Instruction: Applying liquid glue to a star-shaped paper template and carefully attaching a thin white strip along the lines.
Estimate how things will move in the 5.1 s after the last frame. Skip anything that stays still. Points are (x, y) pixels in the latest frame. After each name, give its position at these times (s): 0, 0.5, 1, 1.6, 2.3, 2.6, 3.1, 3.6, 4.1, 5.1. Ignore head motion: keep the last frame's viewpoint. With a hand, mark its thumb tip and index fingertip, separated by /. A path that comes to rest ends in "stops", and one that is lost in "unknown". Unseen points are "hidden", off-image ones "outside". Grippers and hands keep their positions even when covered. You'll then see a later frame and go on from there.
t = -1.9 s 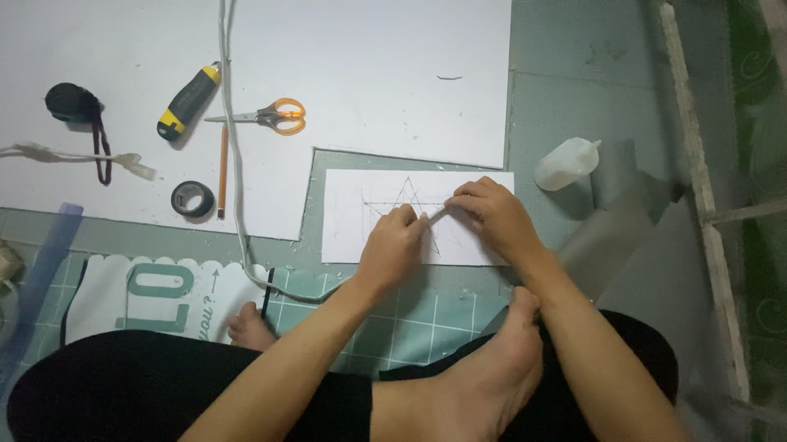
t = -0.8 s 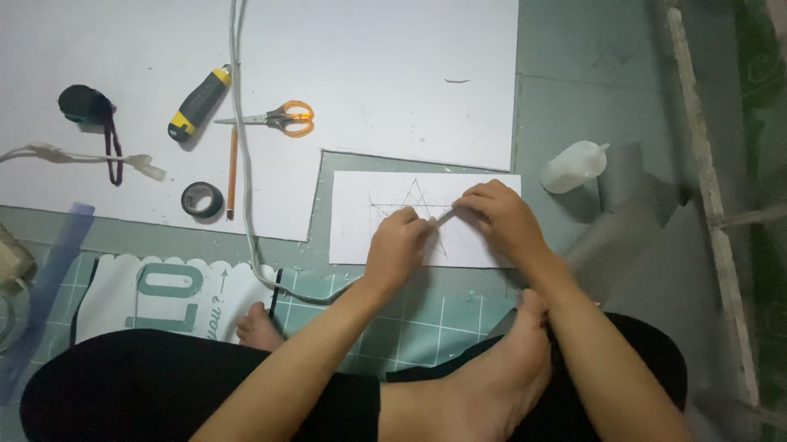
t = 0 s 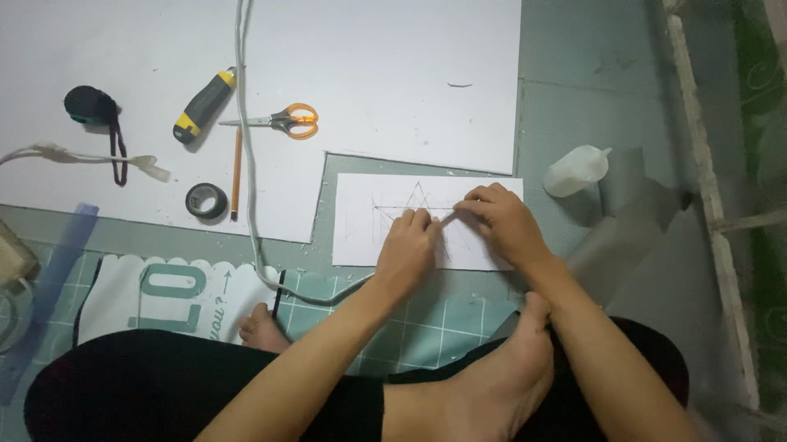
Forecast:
right hand: (464, 212)/(455, 210) (466, 213)/(457, 208) (459, 218)/(453, 213) (447, 232)/(447, 224) (448, 228)/(446, 221) (449, 226)/(448, 219) (456, 215)/(452, 210) stops

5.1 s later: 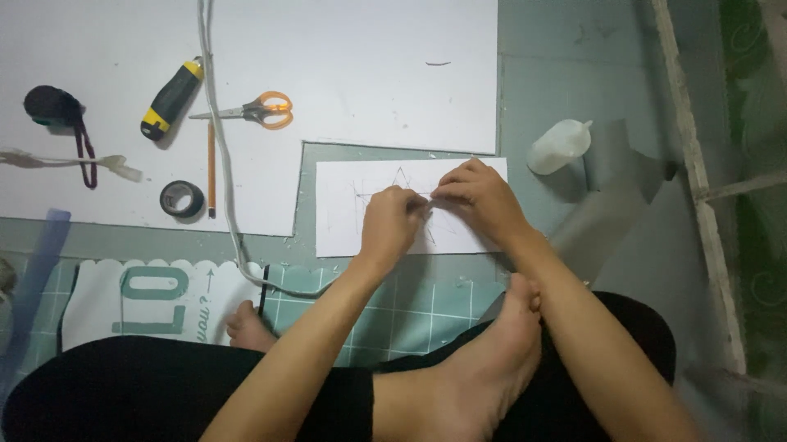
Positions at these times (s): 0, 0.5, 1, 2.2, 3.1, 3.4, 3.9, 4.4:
right hand: (438, 200)/(431, 196) (442, 201)/(431, 199) (434, 202)/(430, 199) (465, 181)/(459, 176) (449, 202)/(439, 198) (446, 200)/(437, 197) (447, 198)/(439, 191) (448, 197)/(438, 188)

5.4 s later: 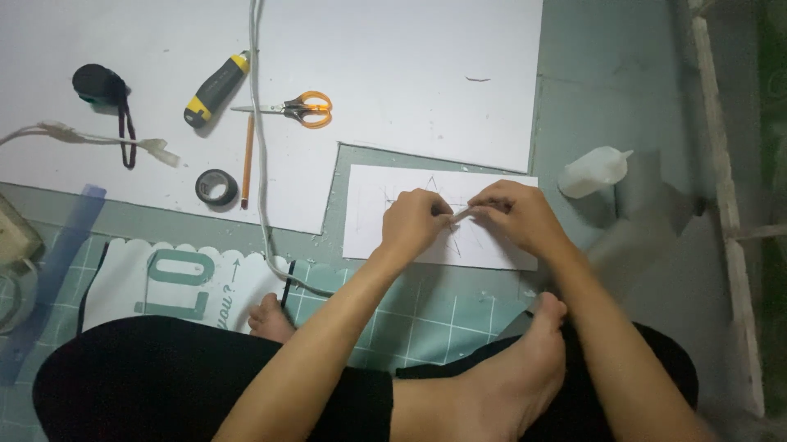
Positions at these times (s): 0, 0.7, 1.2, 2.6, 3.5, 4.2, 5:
right hand: (478, 211)/(473, 203) (480, 215)/(464, 208) (477, 210)/(482, 215) (489, 194)/(484, 197) (470, 221)/(459, 213) (473, 214)/(461, 212) (475, 195)/(472, 197)

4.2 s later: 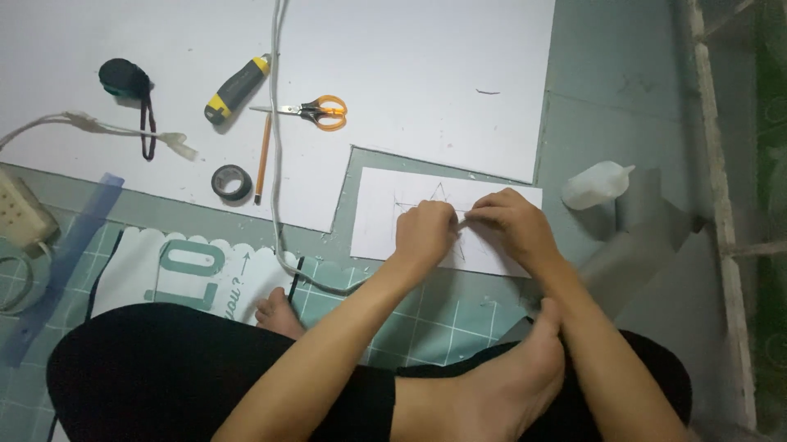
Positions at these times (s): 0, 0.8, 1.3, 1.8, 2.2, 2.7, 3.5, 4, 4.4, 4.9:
white board with star drawing: (448, 223) (448, 223) (448, 223) (448, 223) (448, 223) (448, 223) (452, 227) (463, 216) (453, 204) (432, 225)
long thin white strip: (275, 215) (273, 215) (273, 211) (274, 212) (273, 210) (269, 212) (285, 224) (282, 233) (268, 234) (268, 224)
left hand: (446, 230)/(449, 228) (445, 224)/(449, 219) (448, 225)/(454, 217) (449, 224)/(451, 217) (437, 225)/(443, 222) (443, 222)/(452, 215) (443, 237)/(446, 233) (446, 230)/(451, 229) (439, 228)/(442, 226) (423, 230)/(425, 227)
right hand: (481, 219)/(469, 217) (484, 200)/(481, 202) (485, 213)/(473, 208) (483, 216)/(473, 209) (483, 218)/(474, 211) (477, 214)/(472, 211) (550, 215)/(532, 225) (545, 207)/(546, 213) (549, 211)/(535, 207) (537, 236)/(549, 216)

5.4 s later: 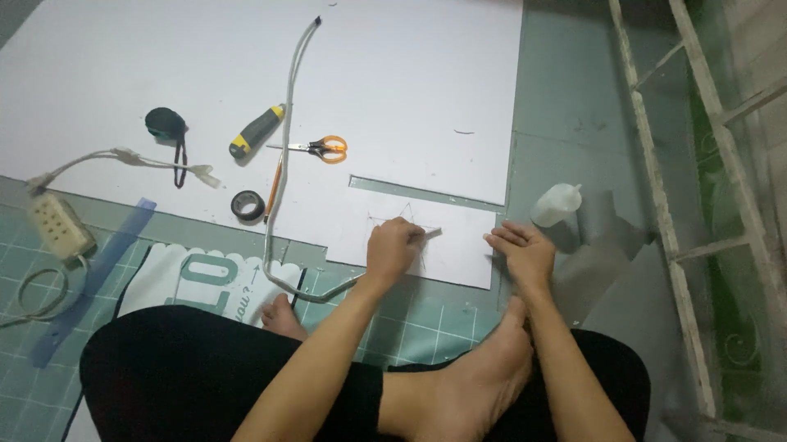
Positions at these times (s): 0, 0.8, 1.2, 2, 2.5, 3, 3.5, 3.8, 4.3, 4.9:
left hand: (417, 240)/(422, 234) (422, 239)/(426, 233) (425, 241)/(427, 235) (428, 238)/(428, 231) (419, 239)/(422, 233) (423, 240)/(424, 233) (411, 219)/(407, 212) (409, 216)/(405, 210) (388, 210)/(384, 207) (388, 243)/(383, 237)
right hand: (492, 241)/(506, 225) (483, 241)/(493, 225) (485, 239)/(493, 220) (486, 226)/(488, 223) (483, 226)/(487, 224) (479, 231)/(483, 226) (481, 231)/(484, 226) (483, 233)/(486, 228) (485, 230)/(489, 225) (493, 231)/(497, 233)

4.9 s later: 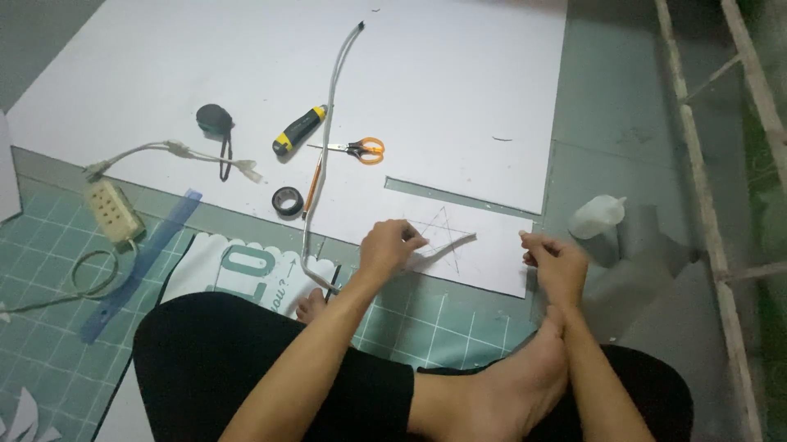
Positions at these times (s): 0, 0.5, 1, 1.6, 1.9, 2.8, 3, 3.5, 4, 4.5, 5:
white plastic glue bottle: (596, 217) (596, 217) (596, 217) (596, 217) (600, 216) (515, 248) (508, 251) (497, 263) (490, 265) (484, 261) (485, 261)
left hand: (420, 244)/(415, 238) (437, 244)/(430, 243) (431, 231)/(428, 231) (423, 219)/(426, 219) (425, 219)/(427, 219) (432, 219)/(430, 220) (432, 215)/(427, 217) (441, 260)/(436, 245) (437, 254)/(435, 246) stops
right hand: (526, 239)/(529, 241) (528, 235)/(526, 245) (529, 235)/(523, 240) (585, 249)/(603, 257) (571, 221)/(631, 226) (495, 266)/(515, 235) (493, 274)/(511, 237) (492, 285)/(496, 245) (485, 281)/(491, 247) stops

